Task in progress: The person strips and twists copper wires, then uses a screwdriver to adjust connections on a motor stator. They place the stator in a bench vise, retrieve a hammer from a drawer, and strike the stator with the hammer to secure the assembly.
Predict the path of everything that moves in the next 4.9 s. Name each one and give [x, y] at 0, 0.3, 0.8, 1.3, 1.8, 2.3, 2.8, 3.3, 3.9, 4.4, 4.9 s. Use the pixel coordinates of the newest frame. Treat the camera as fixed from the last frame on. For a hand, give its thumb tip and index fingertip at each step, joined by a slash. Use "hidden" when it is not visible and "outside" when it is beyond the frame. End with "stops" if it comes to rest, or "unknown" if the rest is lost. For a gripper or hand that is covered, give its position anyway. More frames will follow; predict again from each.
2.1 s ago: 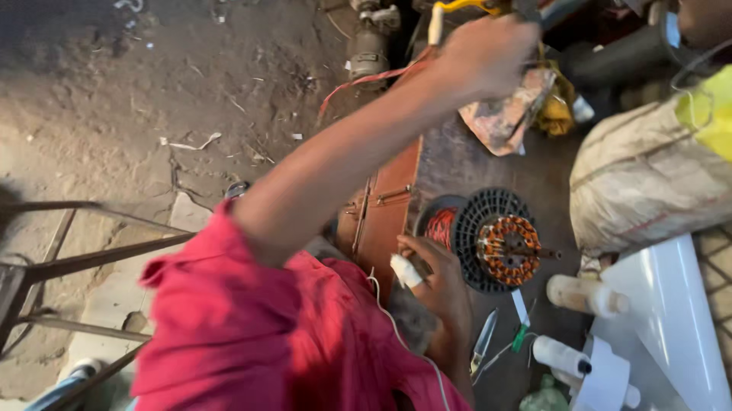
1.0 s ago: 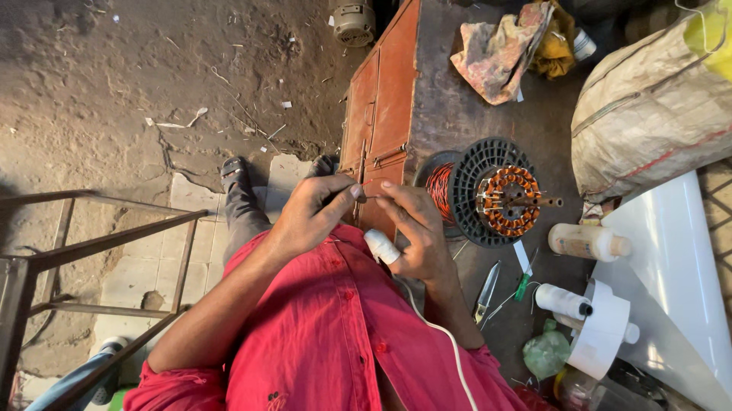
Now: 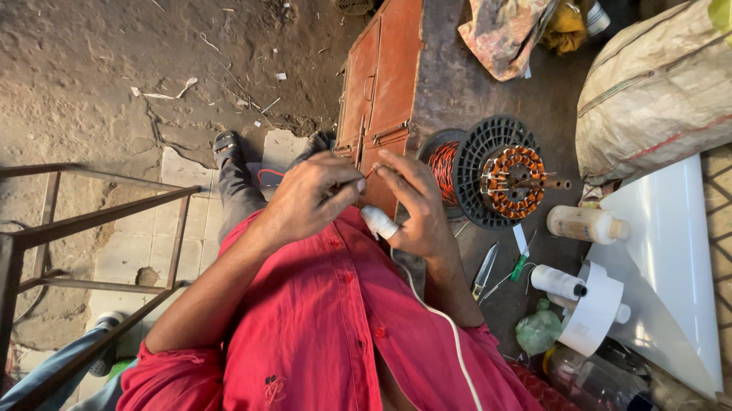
red and black lead wires: [270, 174] [345, 143] [285, 133] [280, 163] [362, 177] [374, 183] [373, 210] [363, 212] [351, 186] [347, 193] [346, 189]
left hand: [358, 190]/[358, 188] [347, 154]/[354, 164] [214, 70]/[227, 81] [197, 79]/[217, 92] [360, 169]/[363, 171] [366, 173]/[375, 185] [368, 171]/[381, 183] [365, 167]/[374, 179] [360, 160]/[365, 166] [358, 162]/[363, 169] [356, 165]/[358, 166]
right hand: [366, 215]/[379, 171] [402, 224]/[360, 166] [412, 204]/[344, 178] [424, 213]/[364, 189] [424, 198]/[374, 181] [402, 180]/[385, 172] [404, 186]/[384, 163] [421, 210]/[378, 158] [388, 208]/[364, 146] [387, 203]/[364, 148] [389, 209]/[366, 156]

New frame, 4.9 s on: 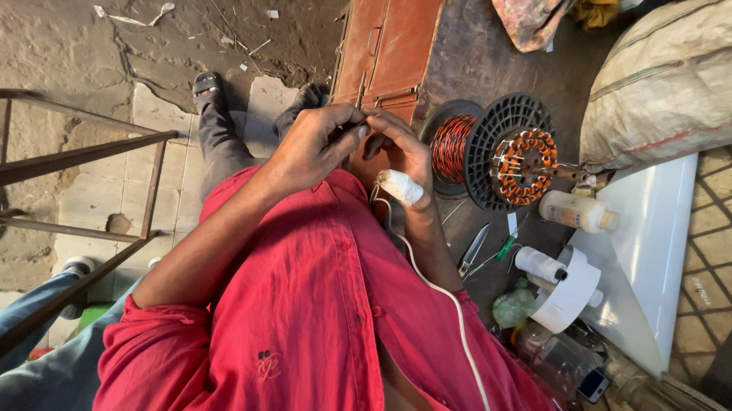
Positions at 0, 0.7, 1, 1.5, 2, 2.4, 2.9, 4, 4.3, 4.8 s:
red and black lead wires: [349, 154] [329, 181] [333, 181] [333, 187] [325, 192] [323, 205] [315, 205] [376, 170] [378, 164] [291, 133]
left hand: [363, 129]/[365, 130] [359, 129]/[365, 129] [357, 119]/[368, 125] [362, 130]/[377, 139] [365, 150]/[370, 161] [377, 181]/[380, 191] [374, 188]/[377, 200] [368, 174]/[372, 172] [359, 173]/[371, 158] [350, 164]/[365, 156]
right hand: [394, 182]/[373, 120] [375, 185]/[391, 118] [366, 182]/[377, 144] [384, 203]/[375, 160] [387, 216]/[397, 183] [389, 219]/[382, 194] [390, 222]/[382, 194] [394, 235]/[391, 170] [444, 230]/[383, 168] [402, 234]/[382, 164]

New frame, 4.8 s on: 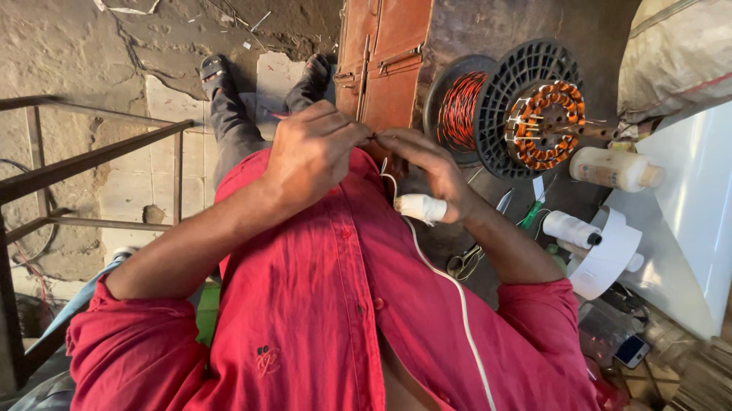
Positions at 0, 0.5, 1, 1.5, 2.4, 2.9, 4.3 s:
red and black lead wires: [280, 116] [263, 104] [255, 127] [252, 116] [365, 115] [400, 130] [384, 161]
left hand: [347, 143]/[361, 133] [346, 138]/[363, 126] [346, 132]/[358, 125] [341, 133]/[358, 122] [368, 124]/[369, 108] [391, 133]/[394, 130] [376, 155]/[387, 150]
right hand: [408, 213]/[382, 138] [432, 200]/[383, 131] [419, 196]/[380, 126] [435, 192]/[374, 124] [468, 183]/[389, 113] [414, 219]/[404, 136] [395, 223]/[374, 178]

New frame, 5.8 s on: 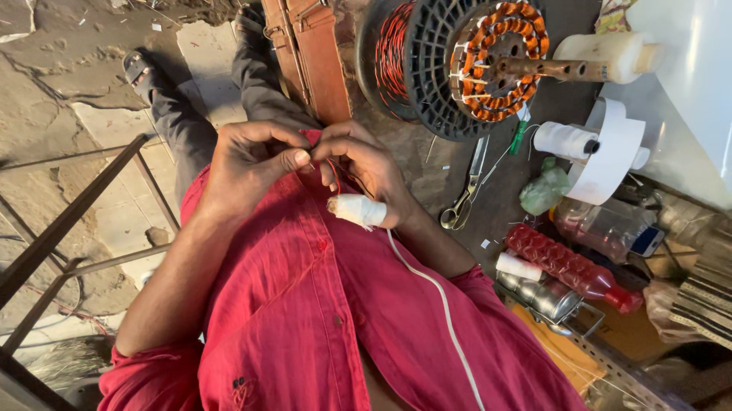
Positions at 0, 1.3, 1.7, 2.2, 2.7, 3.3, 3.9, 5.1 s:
red and black lead wires: [334, 174] [390, 211] [507, 206] [669, 166] [709, 136] [689, 134] [664, 117] [650, 66]
left hand: [304, 156]/[304, 147] [344, 146]/[342, 144] [401, 145]/[404, 104] [442, 182]/[459, 147] [428, 178]/[446, 156] [428, 169]/[436, 156] [472, 275]/[486, 254] [355, 143]/[356, 135]
right hand: [335, 208]/[316, 159] [434, 208]/[369, 199] [542, 233]/[477, 214] outside/[615, 155] outside/[647, 143] [703, 101]/[629, 150] [715, 75]/[601, 52] [473, 40]/[506, 35]

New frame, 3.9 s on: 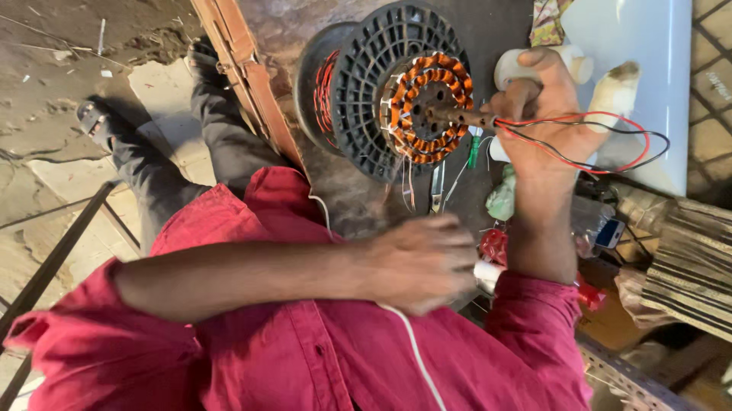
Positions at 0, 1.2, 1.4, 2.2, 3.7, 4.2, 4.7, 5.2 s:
red and black lead wires: [589, 139] [570, 93] [570, 93] [638, 70] [644, 152] [622, 180] [586, 228] [643, 210]
copper-wound motor stator with shaft: [427, 110] [424, 96] [427, 95] [335, 262] [368, 336] [383, 363] [395, 336] [388, 315]
left hand: [441, 299]/[452, 276] [311, 187]/[312, 178] [314, 186]/[313, 177] [377, 307]/[281, 129] [390, 363]/[319, 200] [380, 324]/[357, 399] [371, 318]/[401, 404] [390, 348]/[340, 212]
right hand: [627, 97]/[528, 79] [407, 80]/[439, 71] [414, 59]/[453, 77] [519, 280]/[560, 183] [561, 307]/[591, 199] [580, 313]/[576, 253] [545, 319]/[512, 280] [538, 351]/[508, 243]

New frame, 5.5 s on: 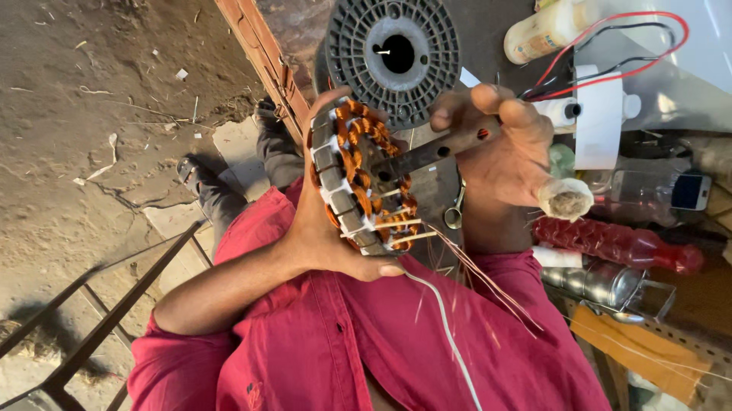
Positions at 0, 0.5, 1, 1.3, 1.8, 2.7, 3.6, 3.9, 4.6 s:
red and black lead wires: [612, 55] [575, 58] [485, 62] [548, 39] [557, 28] [556, 21] [414, 65] [413, 69] [460, 81]
copper-wound motor stator with shaft: [366, 177] [354, 175] [333, 157] [360, 151] [362, 157] [351, 161] [333, 187] stops
green-handled screwdriver: hidden hidden [494, 124] [497, 119] [583, 160] [515, 233] [447, 273] [442, 275] [472, 238]
left hand: [393, 262]/[336, 107] [388, 259]/[321, 120] [352, 247]/[347, 173] [397, 230]/[316, 97] [410, 233]/[309, 94] [383, 239]/[307, 113] [230, 197]/[406, 125] [244, 202]/[403, 137] [278, 210]/[386, 137]
right hand: [575, 210]/[511, 113] [562, 192]/[560, 97] [489, 137]/[509, 120] [500, 127]/[508, 114] [618, 180]/[630, 164] [569, 333]/[567, 273] [445, 256]/[490, 319] [426, 269]/[480, 320] [489, 304]/[501, 287]

